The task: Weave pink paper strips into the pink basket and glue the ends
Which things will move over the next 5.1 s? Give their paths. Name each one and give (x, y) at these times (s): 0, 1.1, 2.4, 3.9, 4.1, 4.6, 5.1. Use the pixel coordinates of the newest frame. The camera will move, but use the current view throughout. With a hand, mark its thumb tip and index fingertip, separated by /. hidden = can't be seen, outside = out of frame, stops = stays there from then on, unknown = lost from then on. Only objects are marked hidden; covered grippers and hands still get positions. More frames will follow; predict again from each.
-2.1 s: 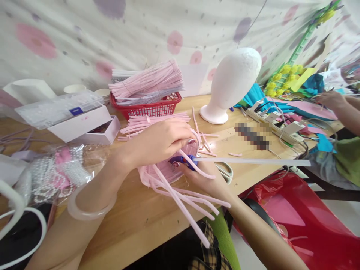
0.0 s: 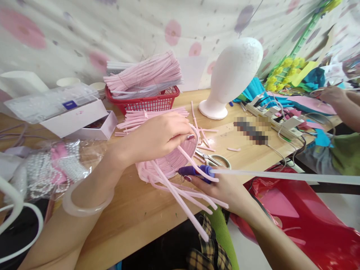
pink woven basket: (168, 160) (168, 162) (144, 150) (145, 146) (144, 147) (148, 146) (149, 147)
blue hot glue gun: (201, 173) (204, 176) (241, 136) (233, 136) stops
long pink strip: hidden hidden (196, 167) (226, 179) (212, 187) (194, 187) (195, 189)
left hand: (187, 134)/(193, 142) (187, 135)/(195, 141) (130, 121)/(153, 118) (149, 113)/(160, 112) stops
right hand: (190, 175)/(186, 177) (191, 179)/(189, 184) (232, 137)/(230, 142) (181, 149)/(181, 149) (165, 151)/(163, 154) (160, 145)/(159, 151) (159, 146)/(158, 152)

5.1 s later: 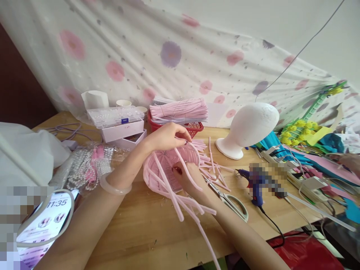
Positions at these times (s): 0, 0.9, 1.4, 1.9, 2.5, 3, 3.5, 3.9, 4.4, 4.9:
long pink strip: (202, 231) (210, 218) (215, 219) (217, 215) (212, 217) (213, 220) (215, 222) (218, 223) (220, 225) hidden
left hand: (183, 142)/(190, 143) (184, 143)/(191, 144) (184, 143)/(192, 144) (184, 143)/(191, 144) (185, 143)/(191, 144) (184, 143)/(192, 144) (184, 143)/(192, 144) (184, 143)/(192, 144) (186, 144)/(193, 145) (189, 148)/(198, 151)
right hand: (177, 170)/(174, 176) (174, 168)/(171, 173) (176, 170)/(173, 173) (168, 170)/(171, 168) (177, 175)/(174, 182) (180, 180)/(178, 186) unknown

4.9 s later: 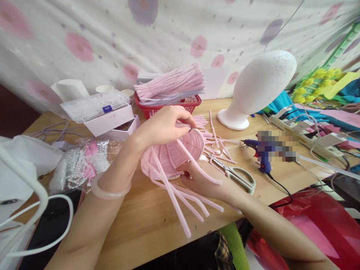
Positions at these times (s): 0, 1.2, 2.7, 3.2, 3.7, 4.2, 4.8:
long pink strip: hidden hidden (199, 223) (196, 224) (197, 224) (198, 215) (196, 214)
right hand: (186, 176)/(190, 181) (188, 182)/(189, 187) (182, 163)/(177, 166) (182, 165)/(176, 168) (187, 181)/(179, 172) (183, 186)/(178, 187) (182, 188)/(179, 186)

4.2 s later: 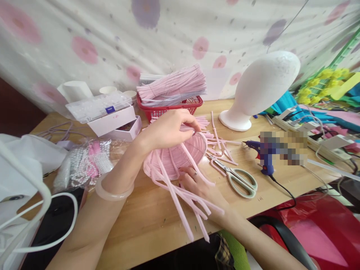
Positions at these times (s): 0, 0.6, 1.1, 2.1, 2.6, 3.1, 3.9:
pink woven basket: (174, 154) (175, 155) (175, 156) (165, 154) (151, 147) (152, 143) (168, 161)
long pink strip: (198, 216) (197, 215) (213, 217) hidden hidden hidden (243, 158)
left hand: (189, 131)/(200, 132) (189, 131)/(200, 133) (188, 131)/(200, 133) (186, 112)/(198, 111) unknown
right hand: (184, 187)/(178, 188) (183, 189)/(180, 187) (184, 188)/(181, 191) (186, 184)/(178, 184) (182, 168)/(185, 148) (178, 146)/(176, 144) (202, 150)/(196, 142)

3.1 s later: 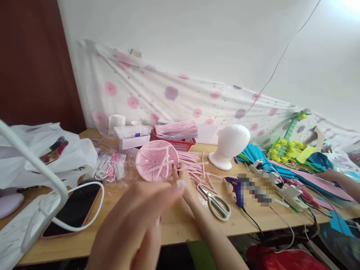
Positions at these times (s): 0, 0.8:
pink woven basket: (157, 160) (167, 173)
left hand: (155, 197)/(162, 182) (149, 177)/(145, 166)
right hand: (175, 166)/(173, 165) (190, 169)/(187, 164)

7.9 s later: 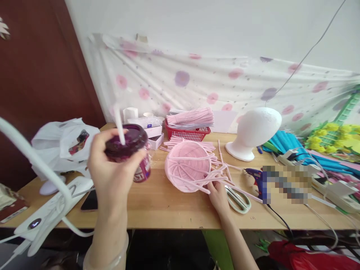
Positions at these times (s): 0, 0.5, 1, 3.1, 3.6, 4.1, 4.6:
pink woven basket: (188, 166) (189, 165) (190, 166) (187, 168) (180, 172) (179, 175) (180, 176)
purple drink cup with straw: (130, 156) (64, 158) (10, 160) hidden hidden hidden hidden
long pink strip: (243, 192) (242, 191) (243, 189) (245, 214) (214, 211) (212, 206) (214, 203)
right hand: (205, 176)/(202, 170) (206, 176)/(204, 177) (207, 177)/(202, 176) (203, 184)/(205, 171) (197, 187)/(203, 173) stops

